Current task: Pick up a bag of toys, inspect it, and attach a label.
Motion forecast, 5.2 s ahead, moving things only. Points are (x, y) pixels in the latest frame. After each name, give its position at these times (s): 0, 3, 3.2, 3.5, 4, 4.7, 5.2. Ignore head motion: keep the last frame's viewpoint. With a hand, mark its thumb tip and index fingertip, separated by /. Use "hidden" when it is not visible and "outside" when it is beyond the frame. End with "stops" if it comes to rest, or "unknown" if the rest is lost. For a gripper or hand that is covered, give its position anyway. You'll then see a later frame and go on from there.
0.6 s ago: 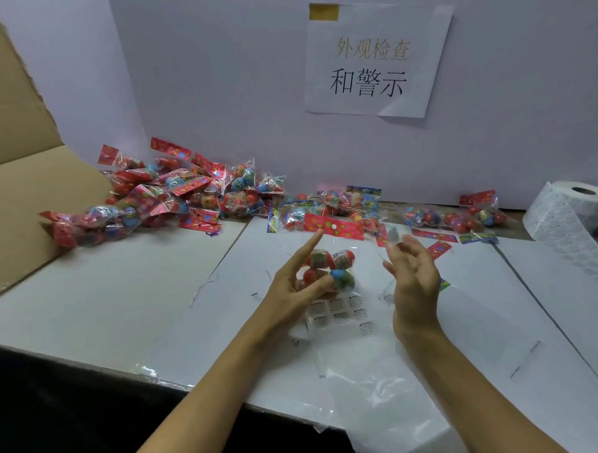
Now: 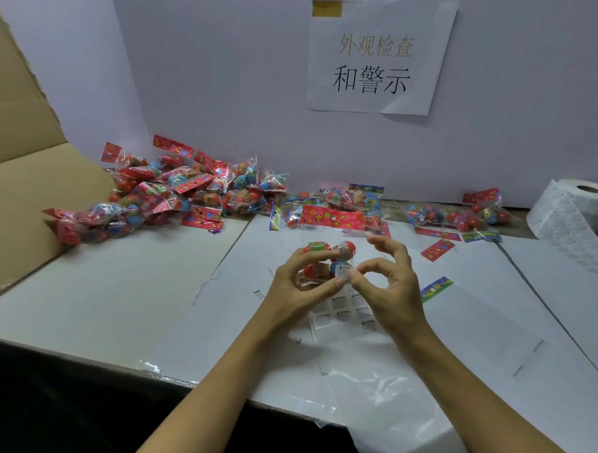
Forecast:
bag of toy eggs with blue-green header: (294, 215) (294, 215) (294, 215) (294, 215) (294, 215) (260, 237) (329, 274)

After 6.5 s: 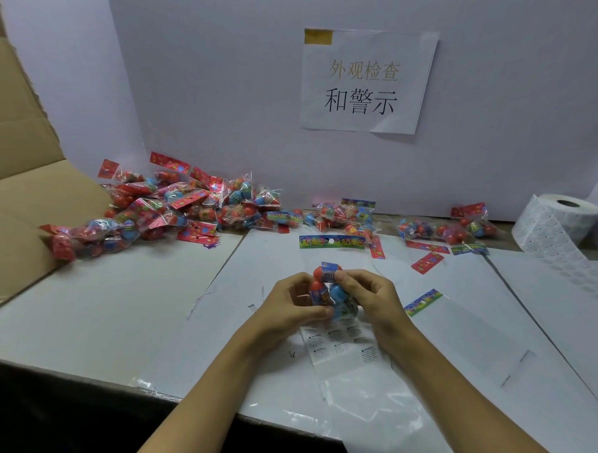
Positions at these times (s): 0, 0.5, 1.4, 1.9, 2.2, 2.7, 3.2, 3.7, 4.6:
bag of toy eggs with blue-green header: (331, 284) (334, 284) (319, 298) (323, 288) (322, 294) (325, 288) (325, 270) (333, 269) (332, 255)
left hand: (333, 310)/(328, 290) (328, 286)/(339, 290) (316, 272)/(323, 281) (320, 297)/(321, 279) (323, 275)/(326, 279) (321, 272)/(323, 269) (317, 278)/(322, 267) (315, 273)/(328, 272) (324, 280)/(323, 270)
right hand: (338, 274)/(330, 275) (341, 271)/(333, 276) (323, 287)/(319, 290) (330, 279)/(324, 279) (328, 281)/(323, 284) (332, 278)/(327, 282) (344, 271)/(340, 265) (339, 269)/(336, 268) (337, 272)/(338, 255)

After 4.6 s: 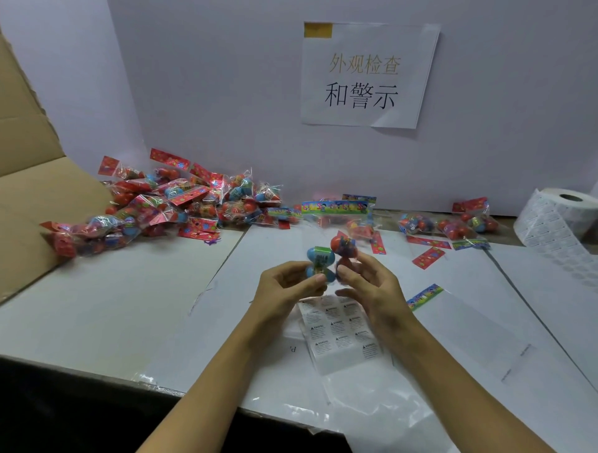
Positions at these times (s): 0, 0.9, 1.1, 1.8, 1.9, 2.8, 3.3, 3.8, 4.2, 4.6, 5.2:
bag of toy eggs with blue-green header: (332, 250) (332, 238) (332, 240) (337, 286) (336, 288) (338, 287) (333, 279) (269, 267) stops
backing strip with white labels: (352, 364) (352, 364) (352, 364) (352, 364) (352, 364) (352, 364) (352, 364) (352, 364) (371, 344) (371, 339) (367, 350)
left hand: (324, 276)/(324, 265) (315, 271)/(320, 261) (314, 272)/(317, 259) (323, 271)/(325, 271) (330, 277)/(328, 280) (335, 294)/(334, 283) (329, 281)/(325, 271) (290, 280)/(235, 242) (322, 273)/(305, 300) (329, 301)/(332, 303) (319, 301)/(327, 300)
right hand: (338, 267)/(338, 251) (344, 267)/(342, 283) (342, 269)/(359, 290) (347, 264)/(337, 269) (345, 263)/(335, 271) (346, 267)/(335, 274) (349, 257)/(338, 261) (336, 290)/(343, 276) (358, 271)/(369, 250) (381, 257)/(397, 239) (328, 295)/(328, 288)

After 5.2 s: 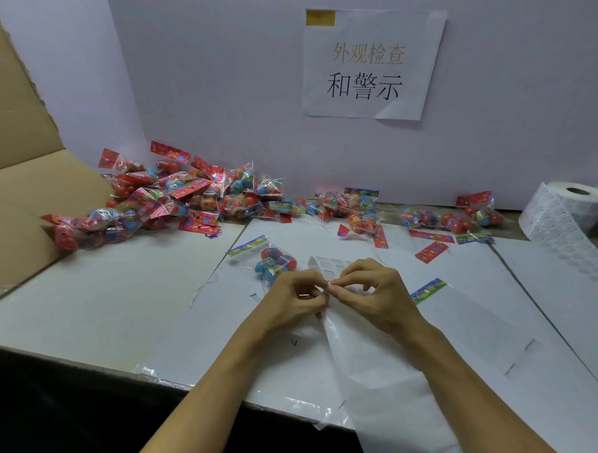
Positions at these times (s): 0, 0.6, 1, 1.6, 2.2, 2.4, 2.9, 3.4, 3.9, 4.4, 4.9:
bag of toy eggs with blue-green header: (268, 261) (268, 261) (268, 261) (268, 261) (268, 261) (268, 261) (269, 261) (342, 269) (335, 287) (339, 278) (312, 258)
small white label: hidden hidden (332, 289) (346, 265) (333, 267) (335, 269) (365, 226) (400, 228) (395, 225) (413, 224) (353, 262)
left hand: (321, 295)/(329, 294) (324, 300)/(332, 296) (324, 304)/(333, 299) (338, 281)/(332, 280) (332, 277)/(336, 278) (334, 279)/(336, 281) (289, 279)/(278, 258) (344, 302)/(341, 253) (330, 275)/(327, 266) (344, 298)/(321, 235) (332, 280)/(328, 259)
right hand: (330, 289)/(330, 282) (327, 291)/(329, 288) (334, 288)/(335, 291) (350, 260)/(354, 263) (339, 264)/(335, 259) (340, 266)/(339, 267) (356, 250)/(366, 229) (350, 257)/(396, 226) (339, 264)/(390, 221) (350, 256)/(407, 220) (358, 256)/(355, 260)

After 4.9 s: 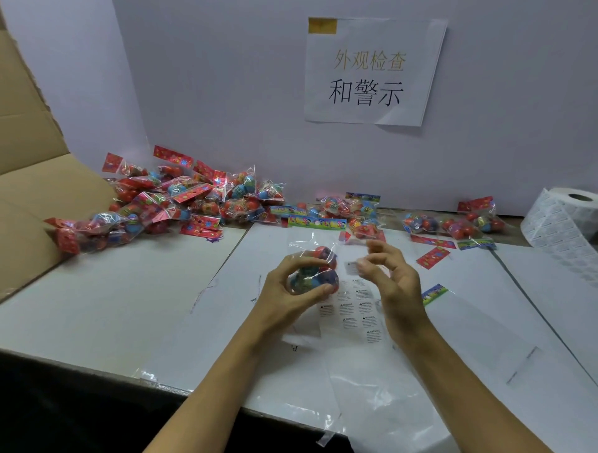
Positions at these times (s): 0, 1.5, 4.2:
small white label: (353, 268) (329, 281) hidden
left hand: (332, 286)/(329, 264) (326, 273)/(329, 261) (339, 287)/(347, 280)
right hand: (358, 262)/(355, 265) (333, 269)/(333, 263) outside

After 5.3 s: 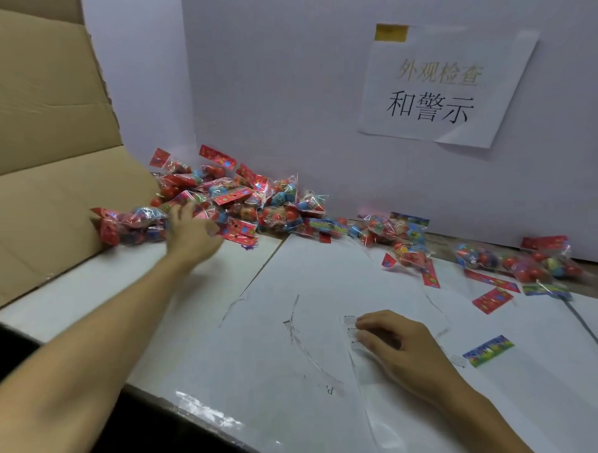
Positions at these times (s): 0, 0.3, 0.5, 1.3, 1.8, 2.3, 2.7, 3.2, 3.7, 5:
bag of toy eggs with red header: (194, 205) (217, 210) (255, 196) (385, 340) (401, 344) (357, 284) (389, 305) (390, 299) (394, 294) (388, 294)
left hand: (222, 236)/(219, 232) (211, 216)/(205, 207) (253, 203)/(246, 189) (358, 316)/(371, 321) (391, 340)/(379, 305) (357, 299)/(327, 269) (377, 320)/(362, 290) (382, 323)/(367, 288) (372, 316)/(370, 282) (383, 316)/(367, 287)
right hand: (361, 334)/(355, 328) (366, 328)/(360, 327) (383, 300)/(373, 295) (387, 303)/(379, 320) (408, 303)/(393, 315) (418, 308)/(424, 305) (393, 317)/(382, 314) (389, 320)/(385, 343) (408, 315)/(388, 334) (389, 318)/(376, 320)

